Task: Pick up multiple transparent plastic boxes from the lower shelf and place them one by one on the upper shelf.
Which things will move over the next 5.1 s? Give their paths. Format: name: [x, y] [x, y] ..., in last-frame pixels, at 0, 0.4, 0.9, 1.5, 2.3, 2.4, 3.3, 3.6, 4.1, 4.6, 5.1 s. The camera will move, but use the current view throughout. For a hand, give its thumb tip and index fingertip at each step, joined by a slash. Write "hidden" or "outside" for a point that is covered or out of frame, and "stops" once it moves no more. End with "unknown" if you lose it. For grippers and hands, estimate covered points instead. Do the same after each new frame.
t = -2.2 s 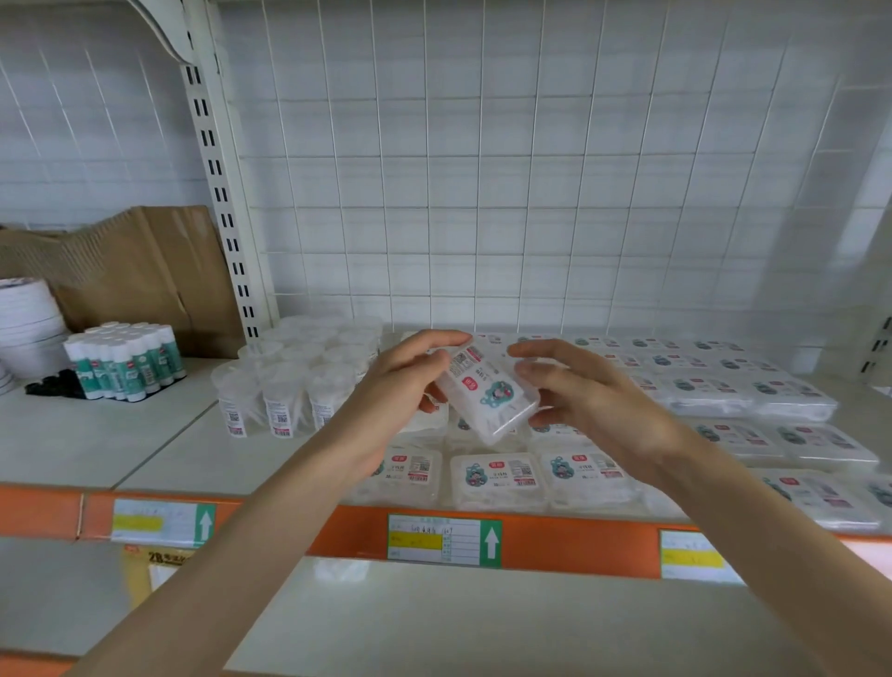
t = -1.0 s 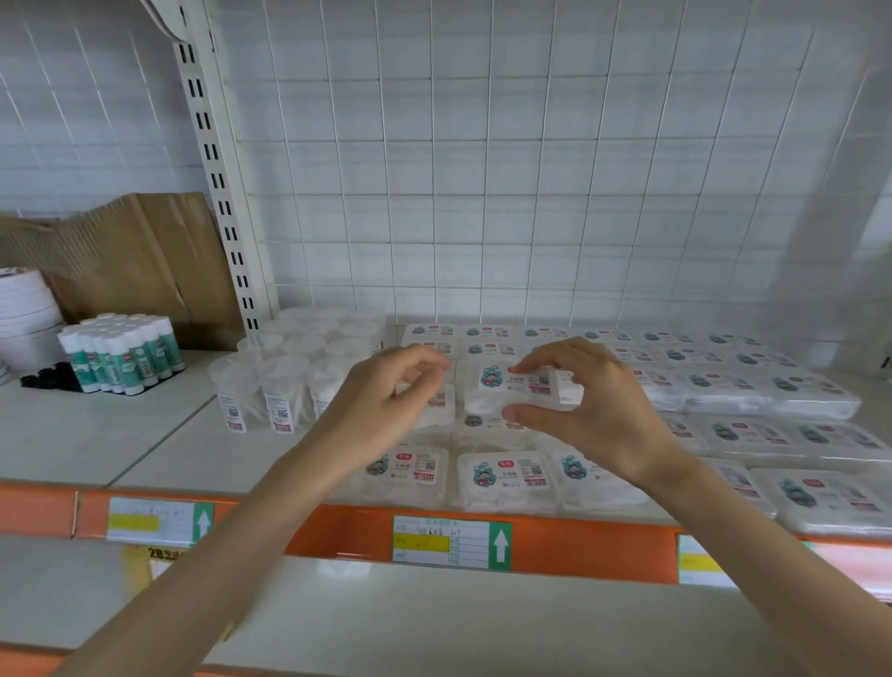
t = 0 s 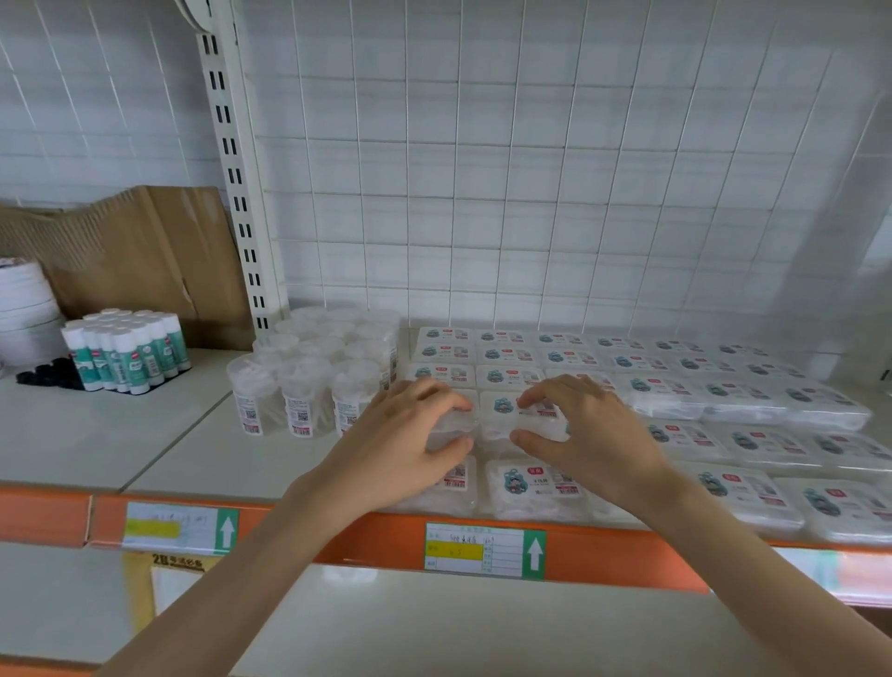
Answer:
transparent plastic box with label: hidden hidden hidden hidden [701, 550] [701, 550] [701, 550] [650, 556] [567, 549] [559, 547] [556, 546]
left hand: [475, 435]/[475, 400] [473, 438]/[479, 381] [524, 491]/[521, 409] outside/[765, 667] outside outside/[571, 643] [626, 612]/[590, 568] [574, 584]/[554, 554] [478, 500]/[450, 492] [478, 492]/[448, 482] [481, 487]/[455, 473]
right hand: [510, 429]/[516, 398] [492, 435]/[509, 376] [545, 498]/[563, 422] outside/[841, 637] outside/[651, 670] outside/[631, 640] [646, 558]/[674, 530] [613, 570]/[615, 538] [539, 569]/[530, 538] [529, 573]/[526, 543] [529, 574]/[525, 545]

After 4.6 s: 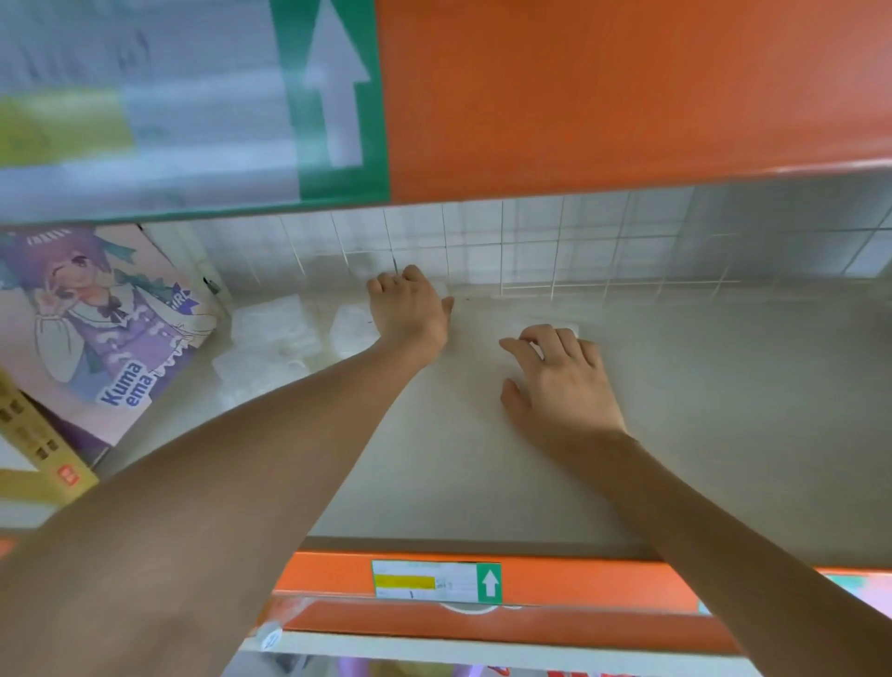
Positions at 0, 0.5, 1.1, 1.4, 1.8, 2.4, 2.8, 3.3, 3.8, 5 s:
transparent plastic box with label: hidden hidden [461, 353] [462, 400] [473, 420] [505, 444] [496, 422] [464, 439] [462, 465] hidden
transparent plastic box with label: [557, 335] [553, 333] [554, 349] [579, 401] [580, 407] [583, 408] [571, 405] [570, 411] [627, 452] hidden
left hand: [447, 295]/[403, 287] [450, 288]/[411, 272] [480, 377]/[447, 340] [482, 446]/[438, 406] [511, 445]/[448, 434] [499, 506]/[470, 404] [510, 470]/[481, 397] [477, 471]/[458, 403] [479, 507]/[460, 427] unknown
right hand: [517, 384]/[513, 349] [516, 384]/[511, 351] [554, 396]/[526, 356] [558, 438]/[544, 396] [554, 444]/[569, 389] [565, 435]/[576, 390] [552, 427]/[575, 391] [553, 428]/[573, 385] [583, 471]/[604, 403] unknown

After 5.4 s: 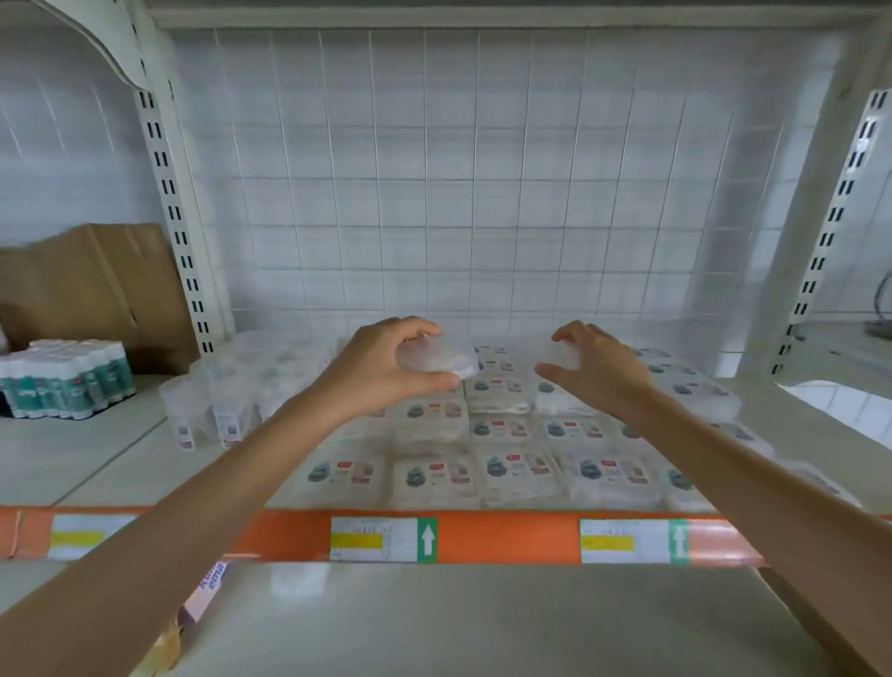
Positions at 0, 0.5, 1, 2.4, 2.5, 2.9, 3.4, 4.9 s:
transparent plastic box with label: [438, 357] [479, 349] [485, 355] [504, 357] [503, 358] [501, 376] [508, 412] [507, 418]
left hand: [458, 378]/[445, 328] [492, 379]/[481, 320] [493, 338]/[463, 324] [483, 369]/[482, 353] [478, 368]/[477, 349] [471, 354]/[479, 347] [446, 427]/[452, 402] [521, 357]/[525, 361]
right hand: [536, 364]/[555, 336] [532, 323]/[541, 328] [509, 346]/[503, 344] [513, 359]/[509, 340] [510, 363]/[510, 344] [508, 404]/[503, 359] [511, 432]/[505, 391] [565, 390]/[562, 340]

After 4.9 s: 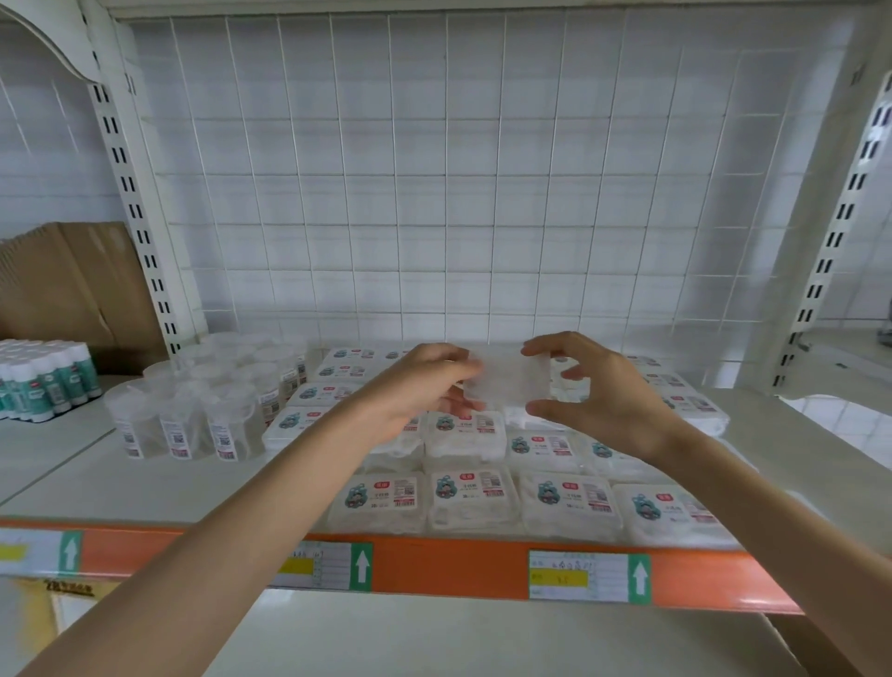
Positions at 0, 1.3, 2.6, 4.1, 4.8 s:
transparent plastic box with label: [507, 378] [498, 385] [551, 412] [547, 438] [547, 438]
left hand: [482, 368]/[488, 371] [467, 377]/[469, 348] [504, 382]/[513, 376] [495, 450]/[474, 394] [317, 617]/[319, 527]
right hand: [527, 406]/[525, 350] [540, 376]/[530, 348] [552, 439]/[555, 395] [535, 454]/[542, 409] [415, 594]/[442, 515]

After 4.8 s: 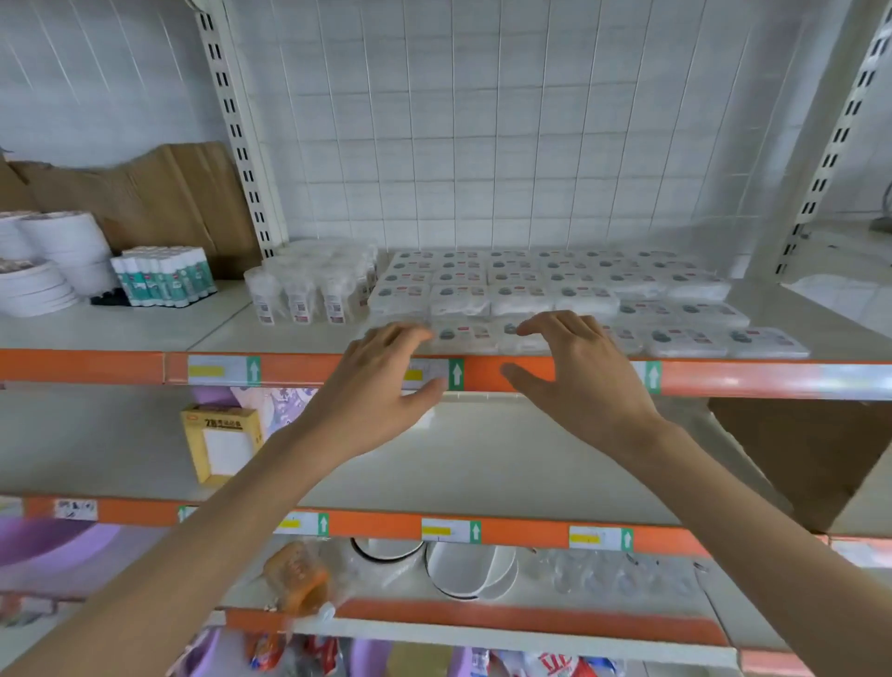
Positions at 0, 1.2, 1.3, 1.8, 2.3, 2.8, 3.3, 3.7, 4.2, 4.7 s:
transparent plastic box: hidden [357, 439] [357, 439] [359, 435] [362, 441] [361, 459] [381, 490] [459, 386] [540, 268] [544, 262]
transparent plastic box with label: hidden [402, 412] [402, 412] [402, 412] [403, 414] [411, 447] [460, 486] [540, 379] [639, 272] [630, 267]
left hand: [444, 375]/[435, 333] [328, 464]/[356, 413] [329, 462]/[358, 415] [359, 447]/[353, 430] [357, 463]/[354, 433] [354, 485]/[354, 451] [396, 512]/[391, 460] [469, 417]/[459, 355] [547, 292]/[527, 240] [555, 280]/[530, 245]
right hand: [504, 365]/[517, 326] [402, 442]/[406, 408] [402, 435]/[408, 403] [403, 422]/[409, 403] [403, 421]/[409, 403] [406, 460]/[412, 431] [443, 502]/[451, 460] [527, 407]/[540, 359] [627, 291]/[640, 248] [615, 279]/[625, 243]

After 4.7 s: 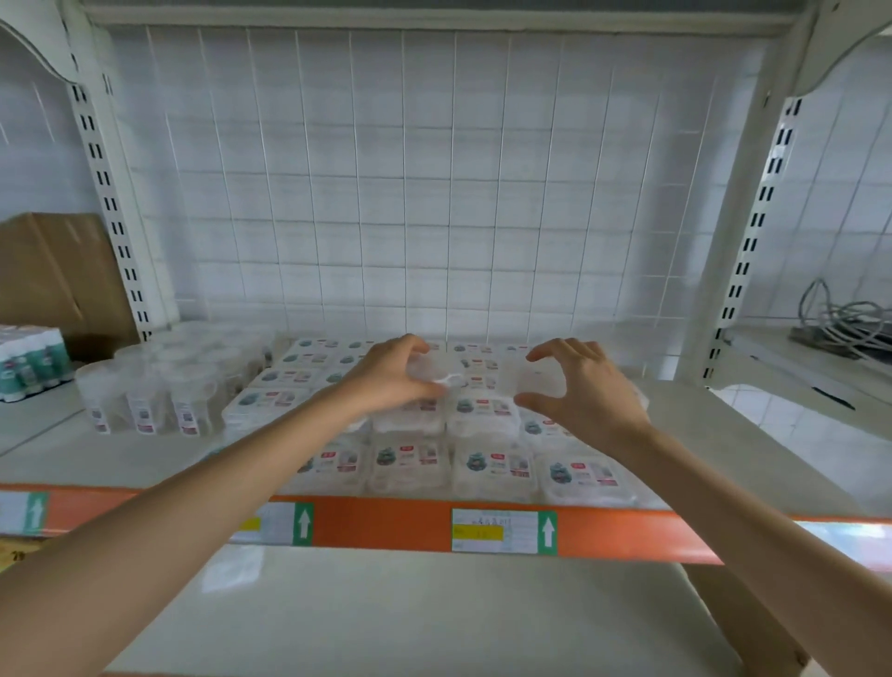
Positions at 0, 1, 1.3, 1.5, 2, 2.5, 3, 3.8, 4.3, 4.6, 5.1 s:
transparent plastic box with label: [532, 378] [478, 344] [493, 347] [501, 344] [507, 351] [505, 359] [510, 370] [533, 387] [561, 399] [558, 418] [558, 418]
left hand: [450, 389]/[429, 343] [464, 347]/[468, 323] [478, 351]/[484, 316] [483, 348]/[487, 312] [476, 325]/[476, 331] [478, 347]/[480, 350] [481, 351]/[495, 334] [505, 363]/[524, 358] [501, 411]/[508, 396] stops
right hand: [514, 392]/[528, 350] [468, 353]/[491, 313] [495, 350]/[496, 322] [520, 357]/[514, 321] [529, 353]/[521, 334] [533, 380]/[521, 346] [524, 354]/[517, 341] [530, 421]/[532, 375] [560, 421]/[567, 386] [558, 436]/[559, 400] [556, 429]/[559, 401]

